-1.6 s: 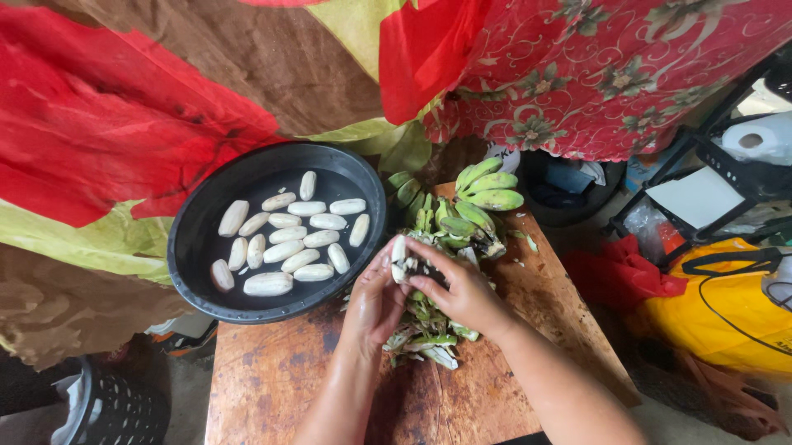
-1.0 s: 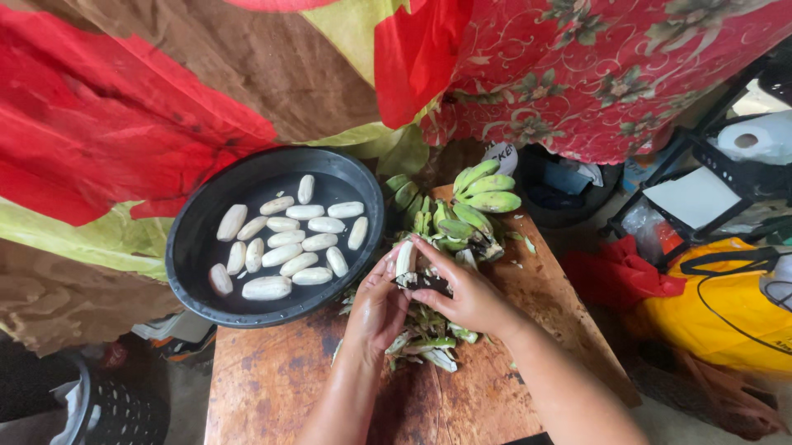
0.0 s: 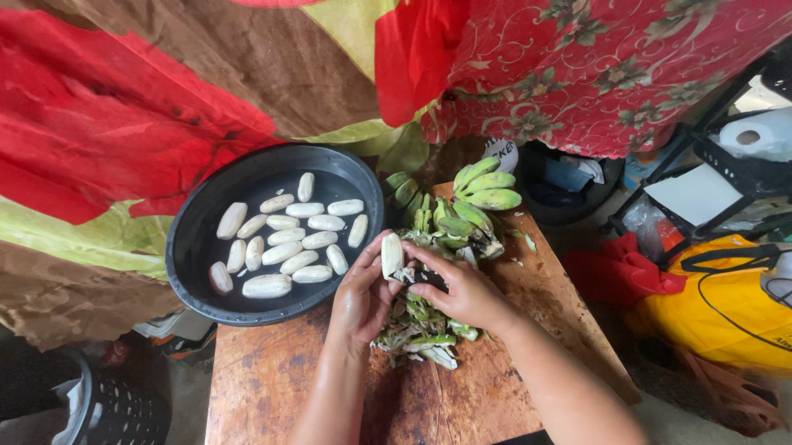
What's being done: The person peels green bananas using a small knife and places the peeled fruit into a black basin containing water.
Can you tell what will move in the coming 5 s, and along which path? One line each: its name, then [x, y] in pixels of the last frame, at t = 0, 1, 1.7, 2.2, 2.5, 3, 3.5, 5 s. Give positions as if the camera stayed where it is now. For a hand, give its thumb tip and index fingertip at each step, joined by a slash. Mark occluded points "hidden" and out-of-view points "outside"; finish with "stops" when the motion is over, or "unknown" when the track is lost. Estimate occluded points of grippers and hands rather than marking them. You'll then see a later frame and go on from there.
peeled banana: [392, 256] [407, 263] [384, 251] [393, 252] [390, 254] [390, 253] [350, 247] hidden
small black-handled knife: [423, 274] [430, 254] [414, 277] [417, 268] [438, 246] [424, 259] [448, 239] [558, 242]
green banana: [473, 215] [473, 215] [473, 215] [473, 215] [473, 215] [473, 215] [473, 215] [572, 188]
partial bunch of green bananas: [458, 227] [458, 227] [458, 227] [458, 227] [458, 227] [458, 227] [458, 227] [491, 217]
left hand: [379, 258]/[389, 234] [400, 269]/[397, 241] [377, 258]/[367, 238] [386, 261]/[373, 247] [381, 259]/[373, 249] [374, 256]/[367, 261] [350, 253]/[339, 246] [471, 230]/[453, 225]
right hand: [413, 290]/[405, 244] [428, 267]/[416, 244] [405, 293]/[403, 246] [410, 278]/[410, 241] [432, 253]/[429, 230] [418, 278]/[413, 241] [445, 252]/[442, 223] [583, 180]/[574, 183]

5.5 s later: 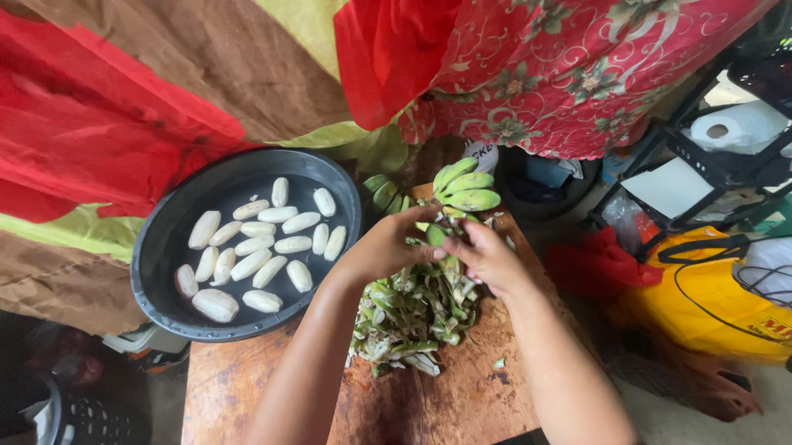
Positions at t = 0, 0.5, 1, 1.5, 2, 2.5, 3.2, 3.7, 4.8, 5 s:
small black-handled knife: [485, 247] [433, 250] [432, 289] [446, 288] [464, 284] [444, 257] [403, 277] [401, 267] [402, 262] [405, 259]
green banana: [438, 235] [355, 243] [378, 258] [405, 253] [395, 261] [368, 246] [384, 248] [381, 249] [368, 245] [370, 243]
left hand: [442, 258]/[439, 209] [351, 247]/[354, 238] [385, 273]/[368, 255] [396, 285]/[395, 261] [397, 277]/[386, 256] [363, 259]/[361, 238] [377, 251]/[392, 247] [378, 256]/[388, 254] [370, 253]/[366, 244] [368, 253]/[365, 239]
right hand: [444, 242]/[440, 230] [433, 242]/[419, 232] [409, 268]/[400, 246] [423, 248]/[421, 249] [450, 226]/[451, 239] [430, 271]/[429, 225] [393, 288]/[404, 236] [395, 271]/[399, 240] [395, 273]/[390, 245] [406, 266]/[395, 243]

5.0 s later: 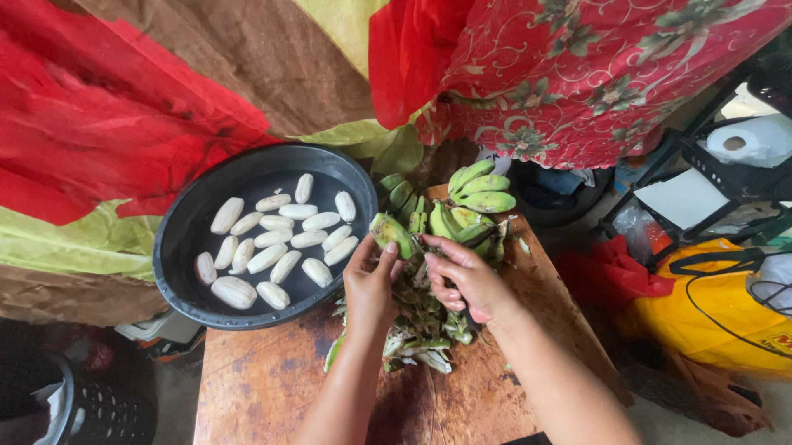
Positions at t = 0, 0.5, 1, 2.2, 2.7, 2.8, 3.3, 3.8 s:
small black-handled knife: [428, 252] [436, 271] [436, 262] [446, 268] [442, 254] [430, 259] [423, 256] [429, 250]
green banana: [394, 235] [399, 238] [401, 242] [414, 250] [385, 233] [387, 234] [389, 233] [395, 237]
left hand: [391, 245]/[388, 230] [403, 248]/[397, 233] [400, 249]/[397, 231] [416, 262]/[400, 238] [378, 244]/[381, 225] [380, 244]/[384, 227] [384, 245]/[386, 232] [392, 246]/[394, 232]
right hand: [430, 260]/[418, 236] [423, 263]/[415, 236] [433, 263]/[419, 236] [437, 253]/[424, 230] [431, 275]/[429, 228] [421, 278]/[417, 229] [416, 277]/[410, 234] [427, 258]/[417, 235]

